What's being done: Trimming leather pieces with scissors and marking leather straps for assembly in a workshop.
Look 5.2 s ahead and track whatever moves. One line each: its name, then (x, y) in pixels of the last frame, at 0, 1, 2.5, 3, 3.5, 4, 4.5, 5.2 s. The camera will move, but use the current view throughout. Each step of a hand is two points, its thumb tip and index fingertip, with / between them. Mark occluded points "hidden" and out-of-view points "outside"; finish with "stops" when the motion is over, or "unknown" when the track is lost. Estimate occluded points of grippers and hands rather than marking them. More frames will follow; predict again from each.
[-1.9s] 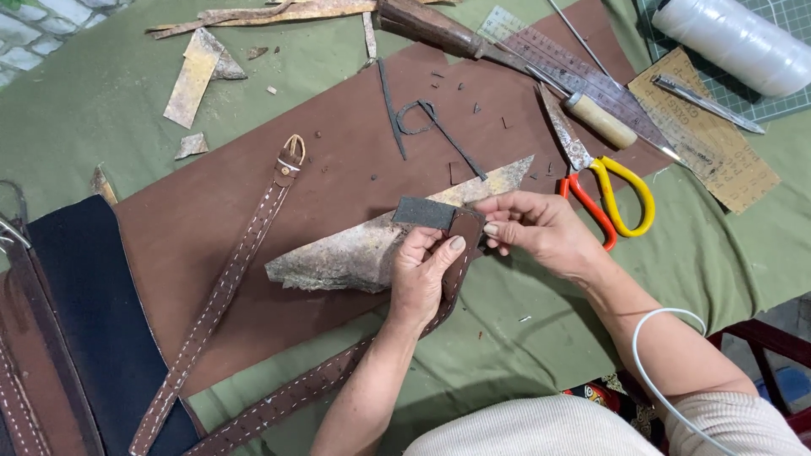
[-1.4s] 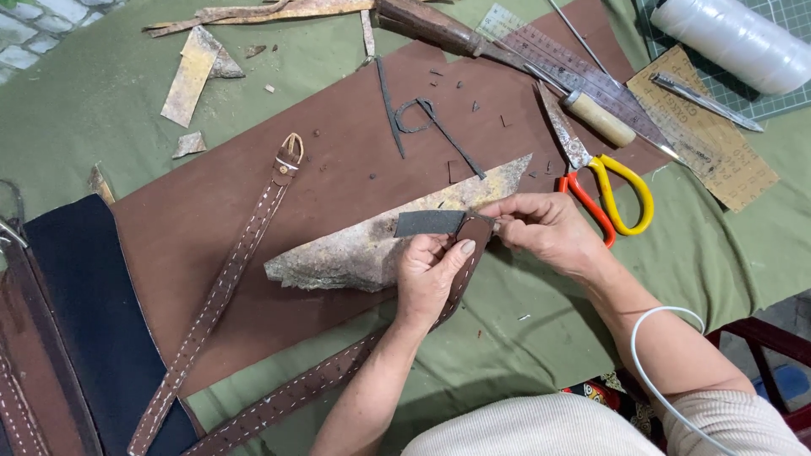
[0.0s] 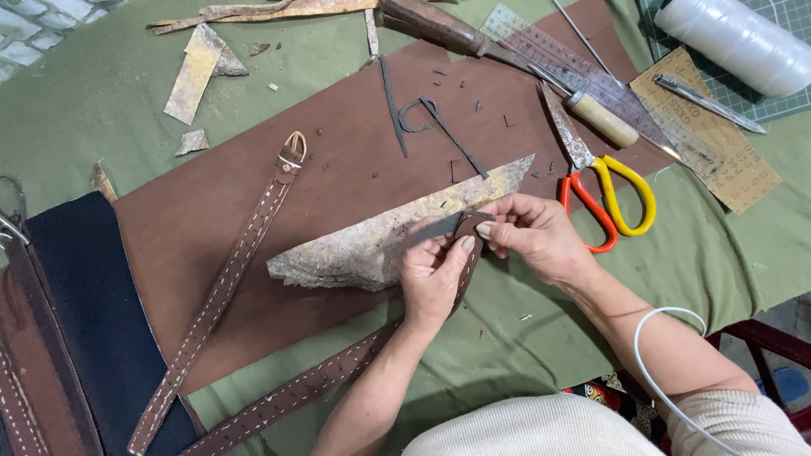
small rectangular leather piece: (435, 228) (483, 229) (479, 224) (477, 227) (459, 226) (466, 237) (460, 239) (466, 250)
left hand: (469, 225)/(461, 229) (458, 237)/(453, 217) (467, 241)/(446, 208) (460, 235)/(457, 225) (442, 232)/(445, 225) (458, 242)/(462, 233) (447, 241)/(452, 234) (457, 256)/(460, 241)
right hand: (481, 230)/(482, 217) (470, 257)/(472, 209) (484, 234)/(483, 208) (479, 238)/(476, 211) (486, 223)/(481, 213) (479, 232)/(475, 223) (483, 238)/(482, 227) (476, 250)/(471, 239)

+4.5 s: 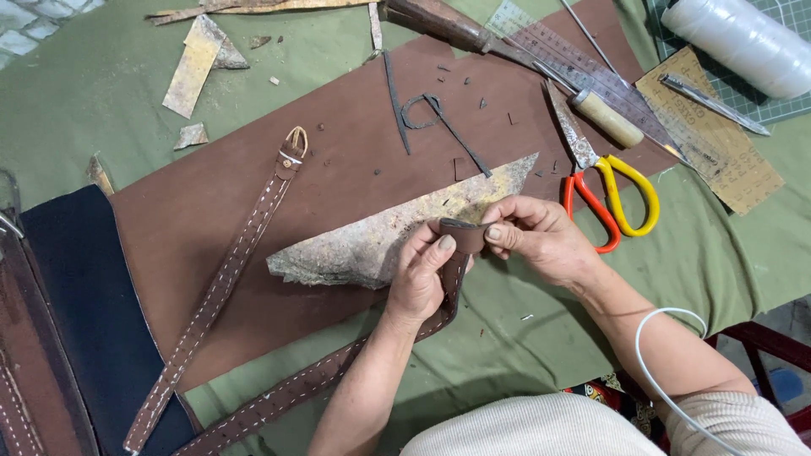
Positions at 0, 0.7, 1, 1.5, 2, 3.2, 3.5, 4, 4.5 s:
long brown stitched leather strap without buckle: (342, 361) (347, 360) (348, 358) (352, 360) (350, 358) (353, 372) (342, 373) (367, 350) (362, 349)
small rectangular leather piece: (463, 234) (469, 246) (474, 248) (481, 261) (474, 236) (478, 230) (489, 221) (524, 207) (530, 193)
left hand: (450, 236)/(455, 229) (460, 251)/(463, 237) (467, 255)/(470, 244) (474, 267)/(475, 251) (468, 248)/(456, 231) (474, 229)/(475, 226) (480, 273)/(468, 245) (420, 352)/(401, 312) (314, 417)/(281, 390)
right hand: (486, 233)/(485, 222) (479, 245)/(475, 235) (484, 247)/(479, 239) (491, 255)/(491, 237) (484, 252)/(476, 232) (483, 231)/(485, 230) (489, 215)/(492, 221) (527, 199)/(539, 215) (534, 180)/(545, 202)

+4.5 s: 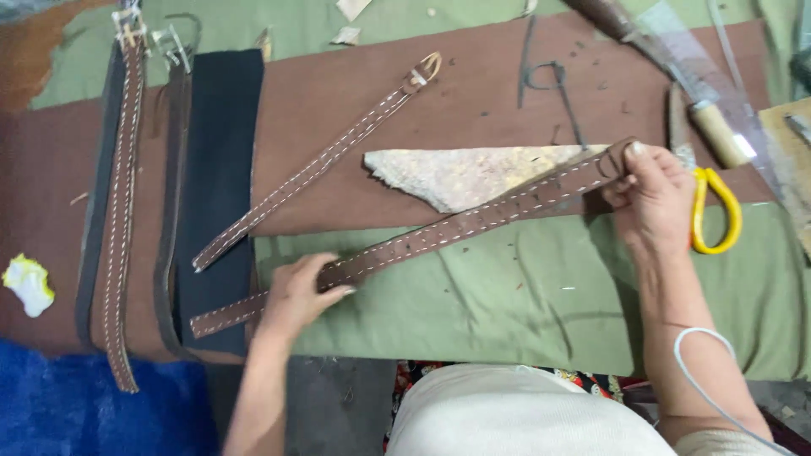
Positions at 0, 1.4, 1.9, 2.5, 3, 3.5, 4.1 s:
long brown stitched leather strap without buckle: (418, 242) (365, 231) (384, 225) (382, 223) (385, 215) (395, 217) (397, 212)
small rectangular leather piece: (621, 156) (593, 157) (598, 166) (595, 165) (588, 168) (575, 171) (586, 169)
left hand: (351, 291)/(334, 257) (437, 216)/(431, 198) (419, 199)/(431, 192) (421, 196)/(427, 193) (579, 188)/(574, 155) (566, 178)/(567, 172) (574, 172)/(579, 161)
right hand: (630, 145)/(632, 169) (599, 154)/(597, 162) (606, 161)/(602, 168) (605, 160)/(601, 167) (596, 162)/(594, 161) (607, 167)/(580, 170) (587, 179)/(586, 171)

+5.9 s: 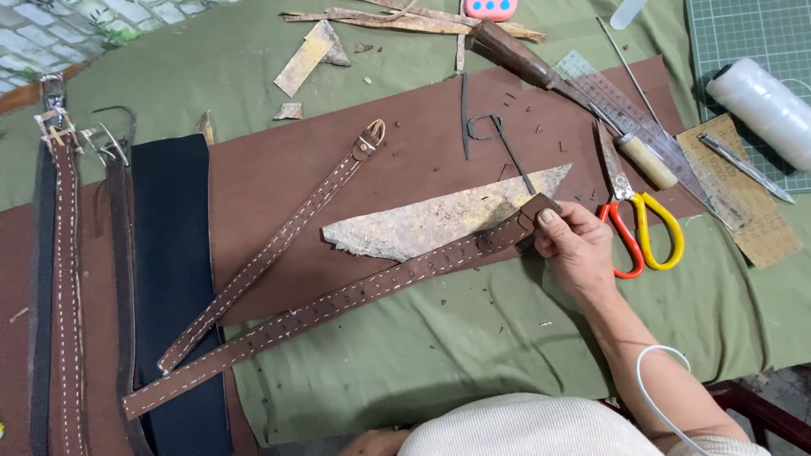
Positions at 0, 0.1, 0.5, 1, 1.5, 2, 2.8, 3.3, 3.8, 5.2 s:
long brown stitched leather strap without buckle: (345, 299) (342, 298) (340, 297) (339, 300) (344, 298) (346, 296) (364, 285) (366, 283) (343, 292) (363, 288)

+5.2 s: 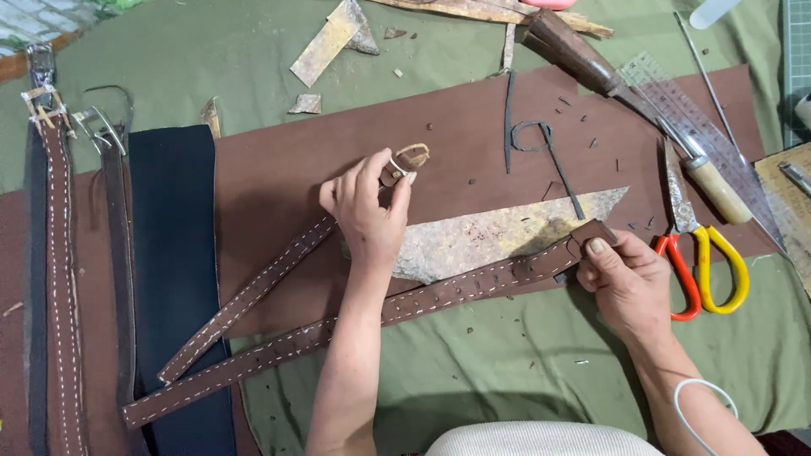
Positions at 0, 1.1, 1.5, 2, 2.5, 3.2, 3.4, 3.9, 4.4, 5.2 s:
short brown stitched strap with oval buckle: (290, 256) (280, 278) (281, 278) (281, 277) (282, 277) (282, 275) (283, 276) (283, 275) (286, 256) (286, 256)
left hand: (405, 174)/(387, 155) (315, 189)/(334, 158) (319, 190)/(339, 159) (326, 186)/(342, 155) (325, 186)/(343, 156) (334, 185)/(347, 153) (331, 184)/(347, 154) (380, 179)/(358, 152) (485, 215)/(478, 189) (572, 238)/(571, 231)

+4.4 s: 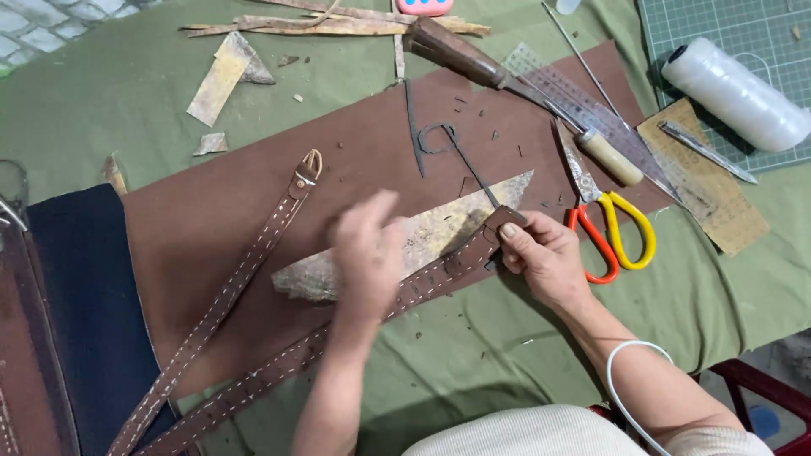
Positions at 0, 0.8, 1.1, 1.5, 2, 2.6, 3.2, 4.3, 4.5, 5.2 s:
long brown stitched leather strap without buckle: (327, 336) (324, 346) (327, 348) (343, 343) (327, 351) (320, 348) (331, 346) (293, 369) (291, 368) (301, 356)
small rectangular leather piece: (504, 220) (504, 218) (506, 216) (487, 212) (482, 215) (480, 212) (484, 215) hidden hidden hidden
awl with light wooden handle: (602, 151) (602, 151) (602, 151) (602, 151) (602, 151) (602, 151) (604, 154) (464, 193) stops
left hand: (407, 218)/(395, 194) (492, 223)/(490, 217) (495, 226)/(489, 218) (469, 223)/(468, 221) (472, 229)/(466, 223) (474, 243)/(488, 232) (464, 254)/(486, 226) (472, 258)/(484, 234) stops
right hand: (506, 229)/(504, 227) (507, 227)/(504, 225) (509, 222)/(506, 223) (496, 218)/(494, 218) (493, 212)/(493, 215) (489, 209)/(493, 207) (629, 172)/(644, 152) (484, 216)/(489, 195) stops

